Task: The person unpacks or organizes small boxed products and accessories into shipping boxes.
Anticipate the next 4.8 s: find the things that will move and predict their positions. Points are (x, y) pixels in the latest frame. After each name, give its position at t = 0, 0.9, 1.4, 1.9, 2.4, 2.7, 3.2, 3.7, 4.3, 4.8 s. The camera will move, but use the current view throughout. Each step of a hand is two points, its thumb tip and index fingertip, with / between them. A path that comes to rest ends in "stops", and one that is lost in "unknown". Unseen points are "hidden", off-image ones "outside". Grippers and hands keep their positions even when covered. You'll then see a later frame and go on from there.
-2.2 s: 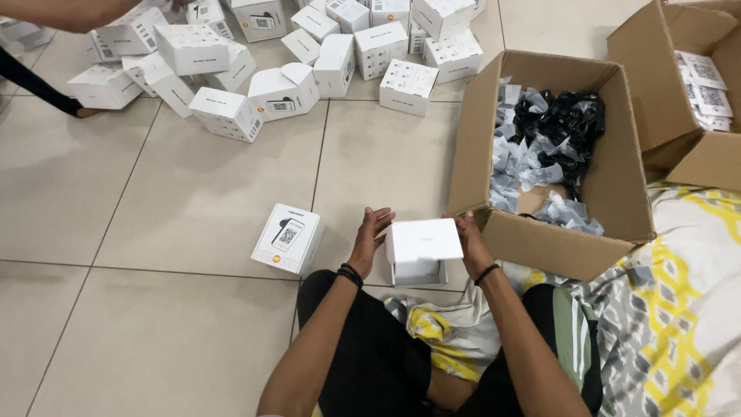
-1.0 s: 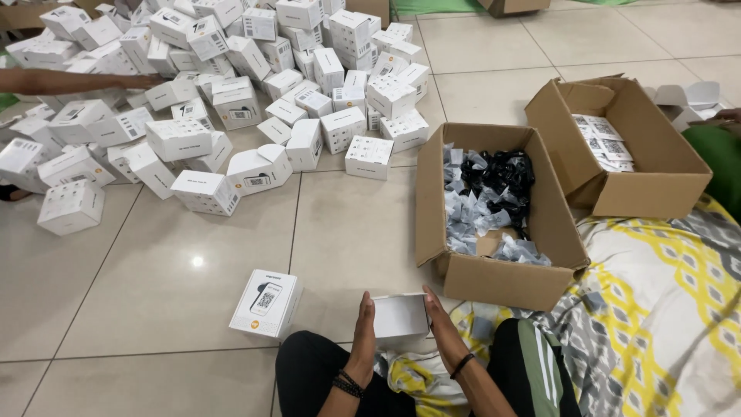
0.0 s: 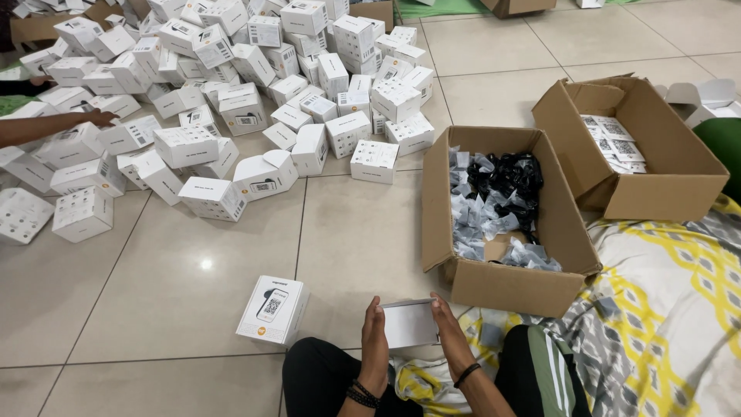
white product box: (409, 324) (482, 305) (711, 257) (680, 262) stops
white product box: (272, 310) (272, 310) (272, 310) (272, 310) (269, 304) (282, 300) (362, 297) (398, 306) (374, 291) (385, 292)
left hand: (377, 306)/(376, 301) (465, 331)/(441, 296) (689, 273)/(676, 234) (475, 291)/(479, 265) (271, 326)/(236, 324) (274, 321)/(262, 319) (336, 293)/(334, 292) (379, 332)/(360, 294) (382, 340)/(383, 316) (388, 343)/(392, 323)
right hand: (438, 301)/(433, 296) (535, 322)/(531, 318) outside (555, 279)/(546, 270) (293, 296)/(295, 283) (305, 298)/(315, 276) (390, 306)/(397, 310) (411, 327)/(436, 311) (408, 325)/(422, 320) (408, 334)/(405, 320)

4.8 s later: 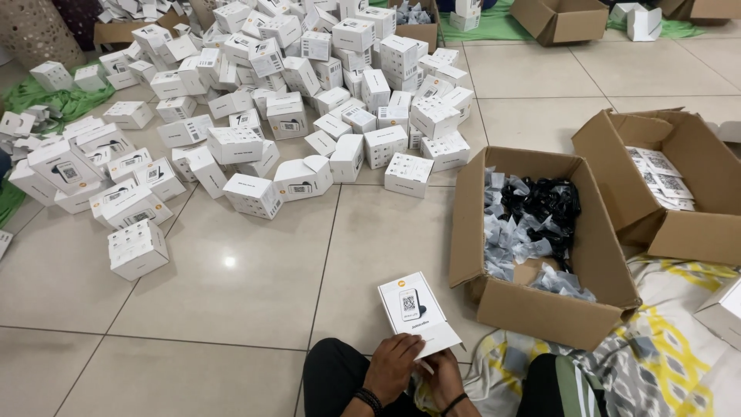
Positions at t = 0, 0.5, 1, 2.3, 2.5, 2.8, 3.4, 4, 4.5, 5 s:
white product box: (415, 310) (409, 310) (412, 314) (417, 323) (412, 331) (414, 330) (411, 334) (413, 319) stops
white cardboard insert: hidden hidden hidden (421, 327) (417, 328) (420, 322) (337, 303) stops
left hand: (415, 362)/(421, 342) (411, 357)/(418, 339) (411, 359)/(419, 342) (418, 340)/(421, 318) (410, 346)/(414, 313) (414, 340)/(421, 308) (353, 326)/(340, 295) (503, 273)/(503, 255) (511, 267)/(507, 265) (519, 263)/(513, 245)
right hand: (432, 356)/(430, 342) (419, 376)/(419, 348) (417, 373)/(421, 347) (428, 378)/(420, 364) (428, 378)/(420, 371) (430, 377)/(421, 370) (416, 382)/(415, 359) (538, 283)/(542, 275) (552, 267)/(554, 252) (518, 255)/(512, 251)

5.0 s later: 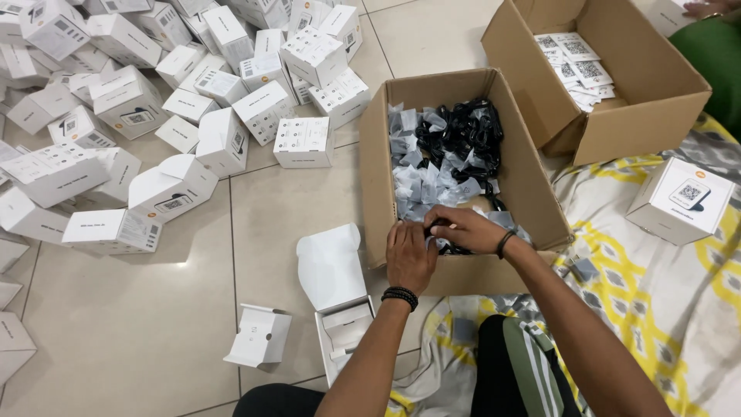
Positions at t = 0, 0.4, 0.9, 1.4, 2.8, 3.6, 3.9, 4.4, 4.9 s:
white cardboard insert: (259, 337) (259, 337) (259, 337) (259, 337) (259, 337) (259, 337) (259, 337) (261, 329) (313, 344)
coiled black cable: (433, 229) (429, 233) (408, 252) (357, 338) (334, 343) (334, 343) (334, 343) hidden hidden
accessory in translucent pouch: hidden (457, 193) (468, 194) (399, 322) (360, 315) (357, 322) (354, 325) (361, 320) hidden
left hand: (436, 241)/(425, 222) (429, 243)/(422, 235) (405, 262)/(401, 248) (355, 347)/(349, 325) (342, 369)/(330, 333) (346, 369)/(332, 336) (347, 375)/(333, 338) (282, 346)/(246, 356) (289, 375)/(280, 348)
right hand: (434, 232)/(428, 225) (472, 201)/(460, 184) (456, 220)/(471, 208) (394, 353)/(394, 345) (356, 312)/(361, 318) (366, 330)/(366, 326) (361, 332)/(361, 323) (282, 317)/(279, 289) (342, 356)/(345, 337)

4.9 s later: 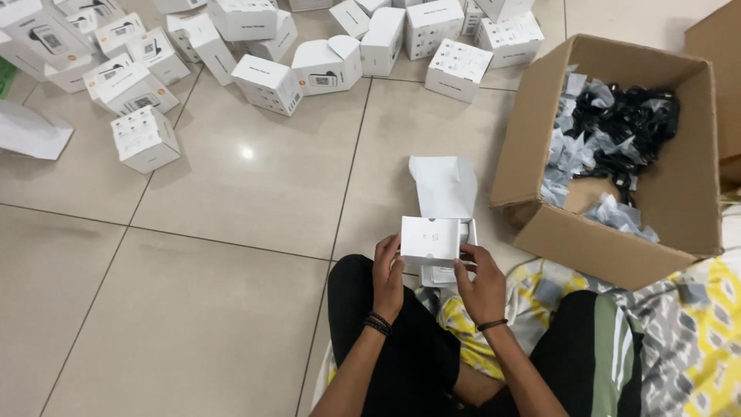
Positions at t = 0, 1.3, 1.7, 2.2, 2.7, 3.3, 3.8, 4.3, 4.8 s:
white product box: (448, 243) (447, 248) (444, 244) (450, 245) (459, 243) (448, 257) (463, 266) (459, 266) (599, 273)
white cardboard insert: (430, 240) (450, 251) (446, 240) (449, 243) hidden hidden hidden hidden hidden
left hand: (399, 255)/(396, 232) (464, 258)/(471, 229) (448, 254)/(449, 239) (414, 180)/(415, 187) (406, 207)/(423, 206) (441, 268)/(420, 246) (428, 255)/(425, 239) (436, 270)/(419, 248) (569, 290)/(544, 260)
right hand: (455, 259)/(463, 245) (472, 277)/(482, 246) (472, 280)/(481, 245) (497, 183)/(474, 191) (520, 211)/(488, 214) (468, 260)/(483, 247) (514, 252)/(498, 238) (483, 266)/(496, 249) (637, 300)/(641, 287)

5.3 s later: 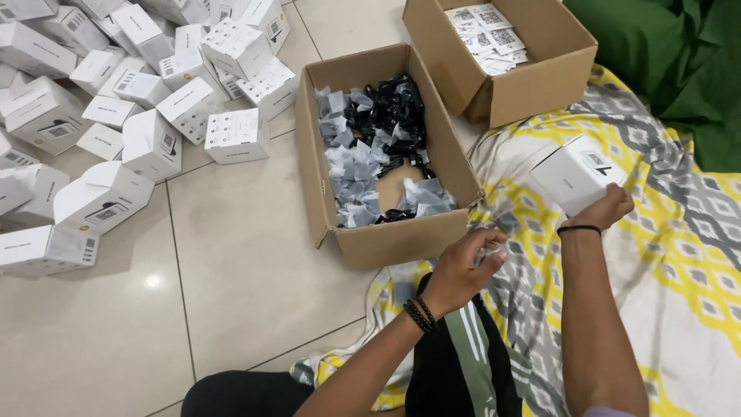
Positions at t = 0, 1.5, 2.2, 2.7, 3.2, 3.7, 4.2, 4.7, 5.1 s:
white product box: hidden outside outside (240, 280) (262, 233) (268, 241) (303, 306) (292, 332) (302, 317)
left hand: (504, 255)/(502, 239) outside outside (301, 338)/(295, 317) (273, 291)/(248, 287) (268, 277)/(270, 277) (316, 340)/(329, 350) (262, 278)/(243, 256) (307, 326)/(295, 301)
right hand: (616, 186)/(619, 185) outside outside (340, 320)/(340, 315) (327, 324)/(327, 321) (331, 330)/(331, 327) (342, 351)/(346, 353) (326, 355)/(328, 351) (324, 359)/(328, 353)

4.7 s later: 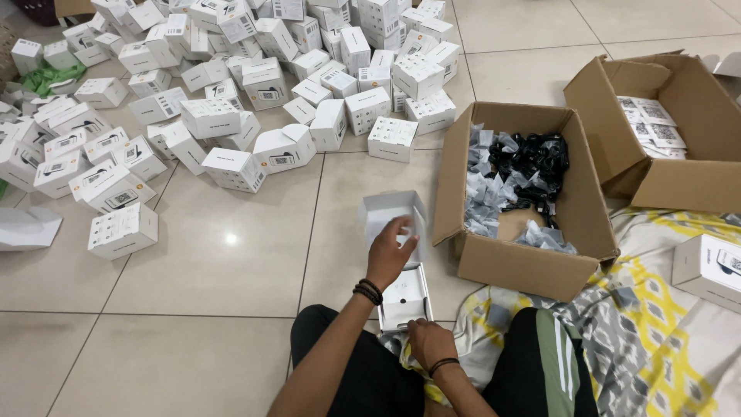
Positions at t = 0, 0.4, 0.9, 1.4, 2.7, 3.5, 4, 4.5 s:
white cardboard insert: (403, 297) (406, 292) (394, 254) (323, 272) stops
coiled black cable: hidden hidden hidden hidden (509, 205) (459, 231) (414, 276) (409, 279)
left hand: (414, 234)/(402, 213) (400, 304)/(397, 279) (393, 279)/(378, 246) (386, 297)/(386, 275) (447, 257)/(448, 251) (450, 245)/(443, 229) (410, 285)/(418, 270) (418, 285)/(419, 272)
right hand: (414, 334)/(416, 332) (411, 337)/(415, 334) (410, 340)/(416, 331) (409, 338)/(419, 334) (522, 210)/(516, 201) (474, 226)/(475, 223) (476, 229)/(477, 220) (483, 206)/(483, 201)

